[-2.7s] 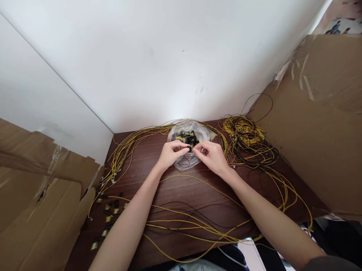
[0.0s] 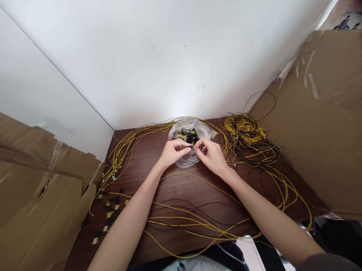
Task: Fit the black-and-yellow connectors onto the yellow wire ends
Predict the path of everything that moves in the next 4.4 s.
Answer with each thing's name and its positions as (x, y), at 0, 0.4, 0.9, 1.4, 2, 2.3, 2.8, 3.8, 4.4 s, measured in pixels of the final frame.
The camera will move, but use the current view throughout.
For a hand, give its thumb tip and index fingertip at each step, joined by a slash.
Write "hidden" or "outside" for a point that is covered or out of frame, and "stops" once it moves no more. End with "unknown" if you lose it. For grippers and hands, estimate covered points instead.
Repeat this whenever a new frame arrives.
thin black wire: (189, 159) (189, 159) (189, 159) (189, 160) (189, 160) (189, 161) (188, 164) (188, 172) (188, 169)

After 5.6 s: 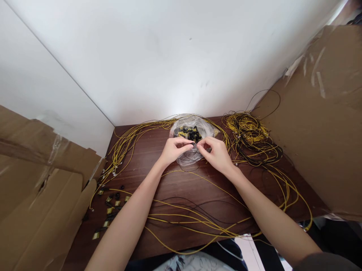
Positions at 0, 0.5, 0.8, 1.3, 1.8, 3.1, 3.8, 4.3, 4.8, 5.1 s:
right hand: (200, 146)/(198, 149) (202, 146)/(202, 149) (210, 137)/(208, 144) (213, 137)/(217, 147) (209, 151)/(207, 152) (204, 146)/(204, 150) (200, 147)/(202, 152) (198, 148)/(198, 149) stops

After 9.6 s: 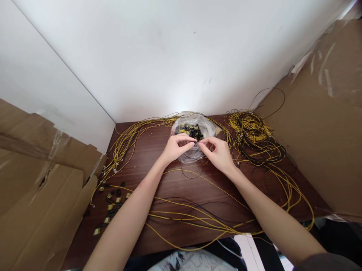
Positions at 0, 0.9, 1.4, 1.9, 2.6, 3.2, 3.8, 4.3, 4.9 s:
thin black wire: (192, 177) (190, 178) (191, 173) (187, 178) (180, 179) (179, 179) (176, 176) (175, 170) (173, 168)

